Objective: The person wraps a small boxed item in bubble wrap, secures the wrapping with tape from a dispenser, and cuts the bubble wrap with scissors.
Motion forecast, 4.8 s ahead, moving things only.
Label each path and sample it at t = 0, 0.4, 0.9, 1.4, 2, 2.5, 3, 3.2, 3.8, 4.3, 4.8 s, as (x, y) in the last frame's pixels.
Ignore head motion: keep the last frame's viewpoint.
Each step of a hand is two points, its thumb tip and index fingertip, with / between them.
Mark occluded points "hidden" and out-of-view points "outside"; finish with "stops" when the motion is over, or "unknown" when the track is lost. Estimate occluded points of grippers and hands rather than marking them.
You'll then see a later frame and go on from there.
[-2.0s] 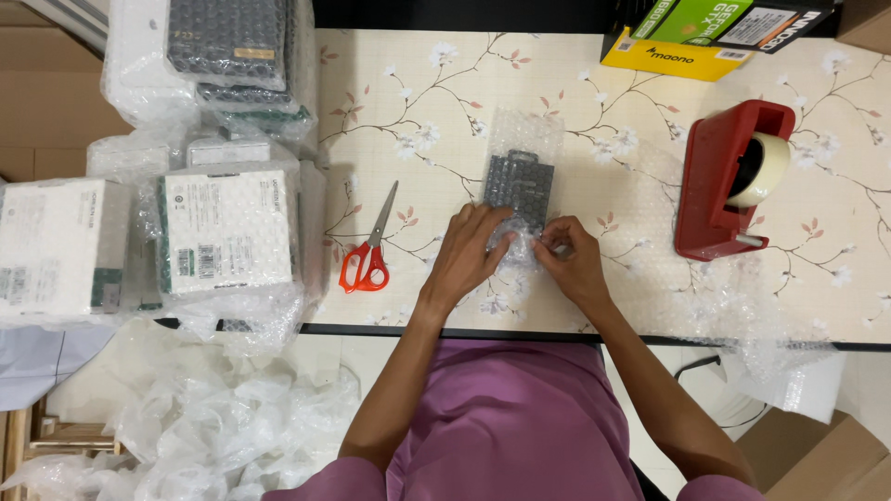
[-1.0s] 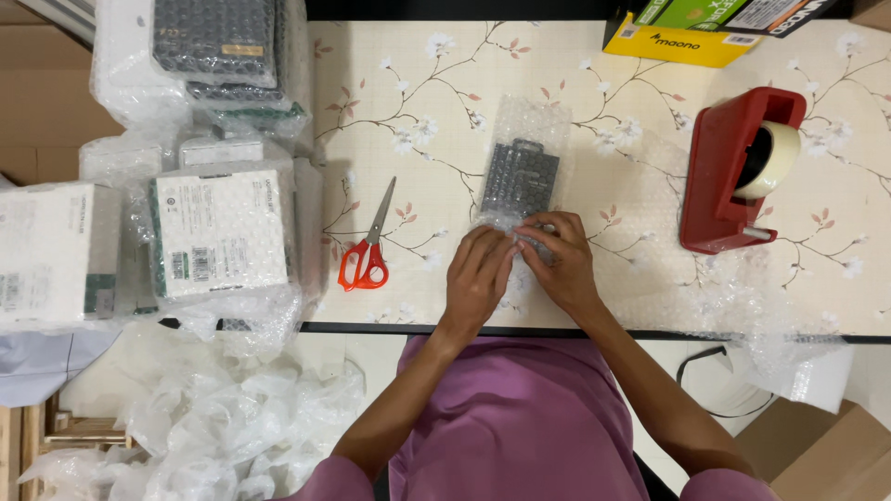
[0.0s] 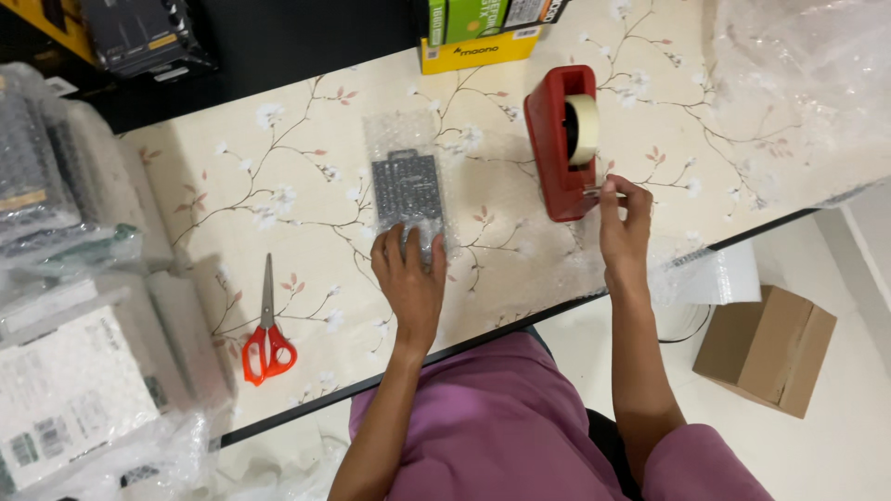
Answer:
right hand: (614, 183)/(611, 183) (592, 170)/(588, 185) (597, 170)/(589, 183) (604, 163)/(593, 173) (602, 202)/(594, 214) (589, 205)/(587, 222) (569, 218)/(562, 230) (510, 232)/(510, 219) (421, 213)/(442, 173) (407, 222)/(428, 185) (424, 217)/(428, 192)

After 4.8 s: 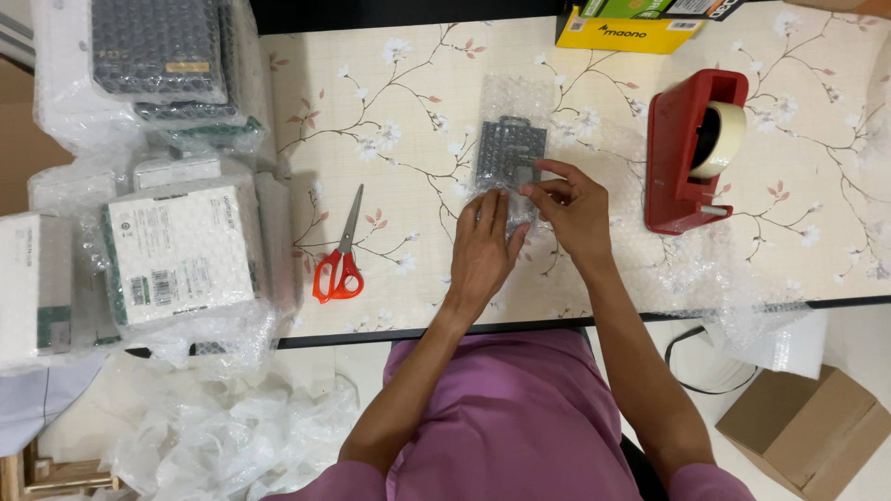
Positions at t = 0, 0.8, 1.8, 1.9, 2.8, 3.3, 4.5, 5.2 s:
left hand: (528, 222)/(508, 192) (521, 225)/(499, 188) (527, 228)/(510, 195) (527, 227)/(509, 193) (525, 222)/(508, 190) (538, 231)/(535, 211) (546, 234)/(547, 217) (546, 236)/(547, 217)
right hand: (526, 189)/(536, 166) (516, 183)/(492, 156) (497, 187)/(488, 174) (507, 189)/(491, 170) (526, 166)/(534, 143) (743, 231)/(743, 234) (720, 196)/(705, 203) (724, 219)/(717, 226)

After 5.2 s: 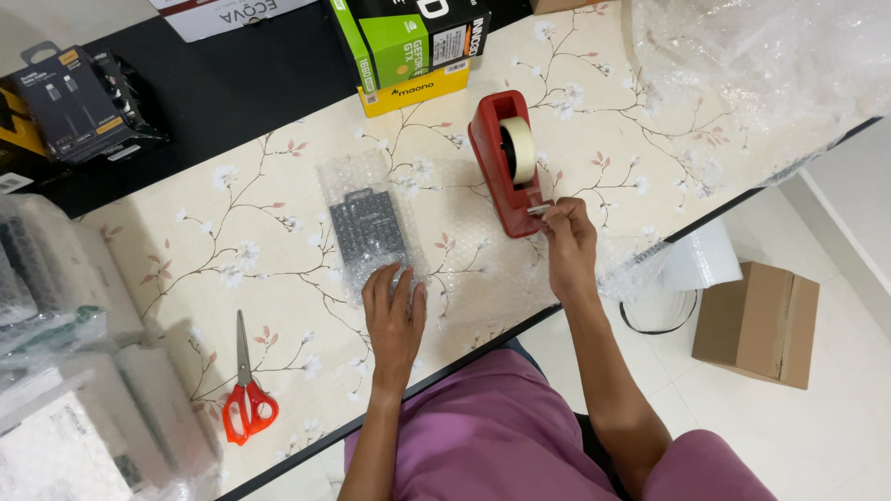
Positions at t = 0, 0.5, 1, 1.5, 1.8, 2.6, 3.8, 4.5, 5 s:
small dark box in bubble wrap: (370, 234) (368, 234) (369, 234) (363, 240) (368, 232) (357, 241) (379, 281) stops
left hand: (420, 284)/(412, 269) (419, 285)/(412, 269) (421, 284)/(411, 267) (347, 252)/(337, 231) (339, 216)/(326, 213) (316, 224)/(321, 238) (348, 261)/(342, 256) (361, 271)/(349, 248) (362, 268)/(350, 246)
right hand: (551, 210)/(549, 218) (544, 222)/(545, 234) (539, 239)/(540, 252) (403, 216)/(415, 194) (385, 201)/(403, 177) (362, 194)/(372, 144) (364, 239)/(357, 187) (361, 239)/(357, 233) (362, 254)/(367, 246)

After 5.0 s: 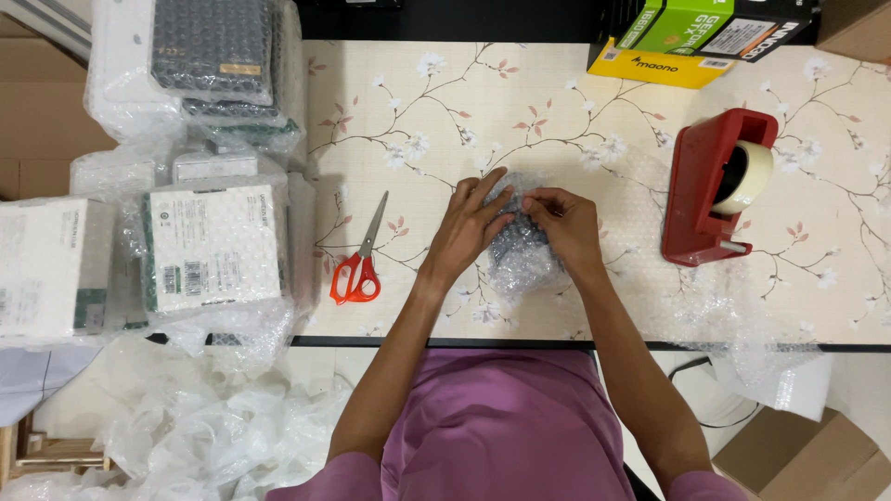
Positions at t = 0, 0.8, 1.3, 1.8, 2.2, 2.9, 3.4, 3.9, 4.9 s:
small dark box in bubble wrap: (522, 239) (520, 239) (520, 239) (522, 239) (523, 239) (520, 233) (531, 196) (429, 180) (183, 232)
left hand: (514, 214)/(515, 189) (513, 214)/(511, 178) (513, 213)/(518, 189) (513, 216)/(519, 194) (514, 209)/(520, 198) (464, 240)/(480, 220) (480, 222)/(478, 203) (416, 278)/(364, 235) (250, 292)/(106, 301)
right hand: (522, 202)/(526, 197) (519, 200)/(557, 161) (522, 198)/(559, 157) (515, 207)/(544, 162) (522, 195)/(552, 167) (568, 237)/(556, 219) (560, 238)/(557, 209) (471, 230)/(485, 186) (263, 268)/(270, 222)

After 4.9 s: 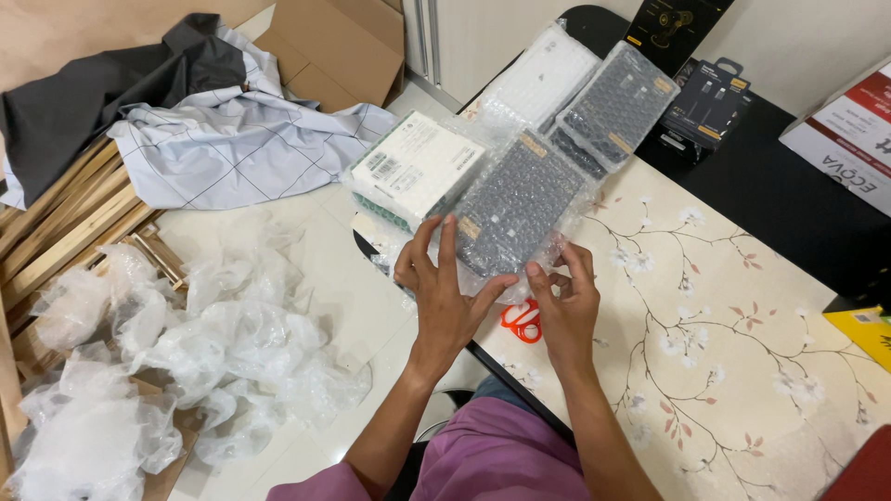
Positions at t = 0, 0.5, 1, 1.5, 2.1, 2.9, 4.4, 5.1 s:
red tape dispenser: (863, 473) (863, 473) (863, 473) (880, 486) stops
clear bubble wrap sheet: outside outside outside outside (787, 491) (747, 412) (707, 401) (703, 397)
left hand: (519, 277)/(455, 216) (559, 386)/(504, 314) outside/(802, 498) (822, 497)/(839, 468) (785, 443)/(804, 414) (730, 334)/(765, 331) (673, 462)/(669, 460) (633, 429)/(637, 443)
right hand: (528, 267)/(550, 241) (580, 295)/(620, 263) outside (833, 489)/outside outside (814, 484)/outside outside outside

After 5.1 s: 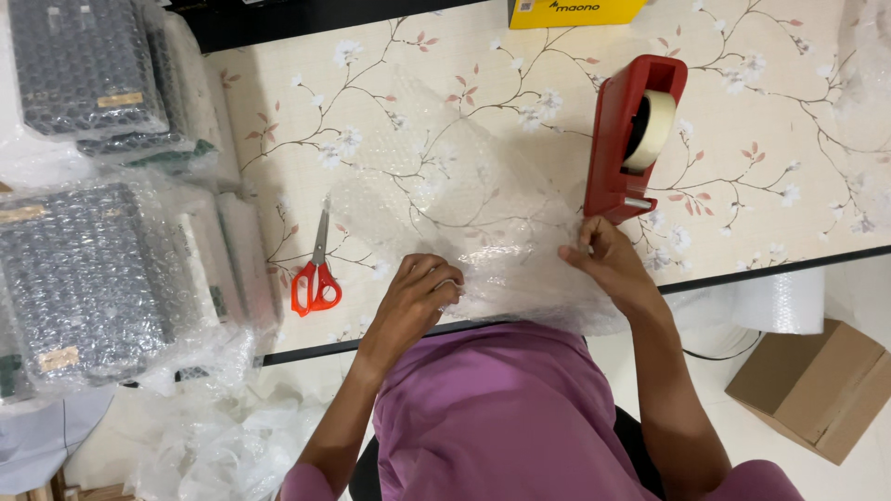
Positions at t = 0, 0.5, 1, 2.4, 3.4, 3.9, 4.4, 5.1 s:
red tape dispenser: (632, 141) (632, 141) (632, 141) (630, 136) (649, 123) (638, 133) stops
clear bubble wrap sheet: (466, 216) (440, 216) (412, 208) (431, 209) (503, 159) (483, 154) (473, 160) (467, 172)
left hand: (451, 291)/(456, 302) (442, 324)/(439, 290) (486, 244)/(462, 187) (544, 292)/(550, 216) (618, 205)/(602, 129) (572, 246)/(565, 161) (524, 283)/(509, 206) (326, 283)/(313, 263)
right hand: (557, 260)/(583, 249) (530, 211)/(538, 189) (544, 269)/(553, 252) (587, 206)/(661, 186) (626, 173)/(676, 132) (599, 189)/(662, 152) (607, 196)/(719, 177) (488, 286)/(483, 276)

